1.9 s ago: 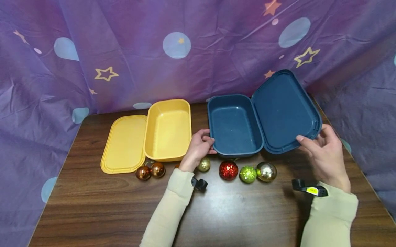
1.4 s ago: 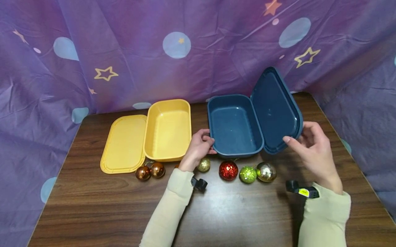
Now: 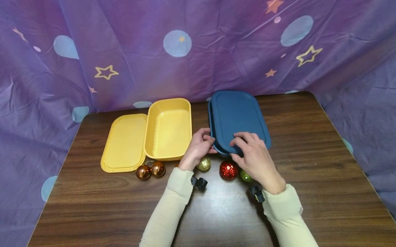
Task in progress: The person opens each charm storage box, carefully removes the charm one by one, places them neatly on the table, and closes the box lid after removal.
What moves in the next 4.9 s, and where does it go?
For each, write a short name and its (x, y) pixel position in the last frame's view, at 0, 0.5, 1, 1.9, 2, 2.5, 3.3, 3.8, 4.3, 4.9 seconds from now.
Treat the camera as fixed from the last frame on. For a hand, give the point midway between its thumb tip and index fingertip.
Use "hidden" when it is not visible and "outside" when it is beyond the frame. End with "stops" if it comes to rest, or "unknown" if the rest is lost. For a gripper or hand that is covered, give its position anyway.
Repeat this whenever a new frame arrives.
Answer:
left hand: (219, 134) (218, 134) (217, 133) (218, 134) (218, 134) (218, 134) (217, 135) (175, 125) (126, 136) (104, 159)
right hand: (236, 150) (233, 151) (232, 151) (230, 152) (230, 152) (230, 152) (229, 151) (227, 148) (209, 137) (194, 139)

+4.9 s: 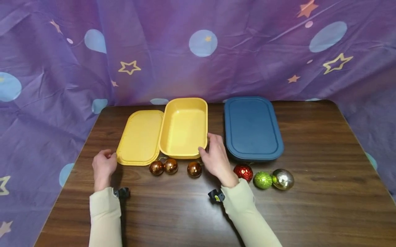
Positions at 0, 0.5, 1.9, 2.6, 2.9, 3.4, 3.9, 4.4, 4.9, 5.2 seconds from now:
yellow plastic lid: (141, 137) (141, 137) (138, 131) (139, 130) (136, 126) (137, 121) (143, 117) (151, 115) (160, 113) (169, 113)
left hand: (120, 152) (124, 156) (127, 141) (126, 137) (124, 135) (126, 133) (136, 132) (147, 129) (161, 130) (174, 131)

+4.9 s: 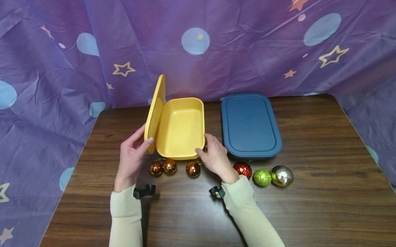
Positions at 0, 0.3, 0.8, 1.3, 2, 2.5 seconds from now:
yellow plastic lid: (155, 114) (165, 114) (173, 119) (179, 124) stops
left hand: (157, 131) (170, 131) (192, 136) (201, 142) (206, 146) (206, 148)

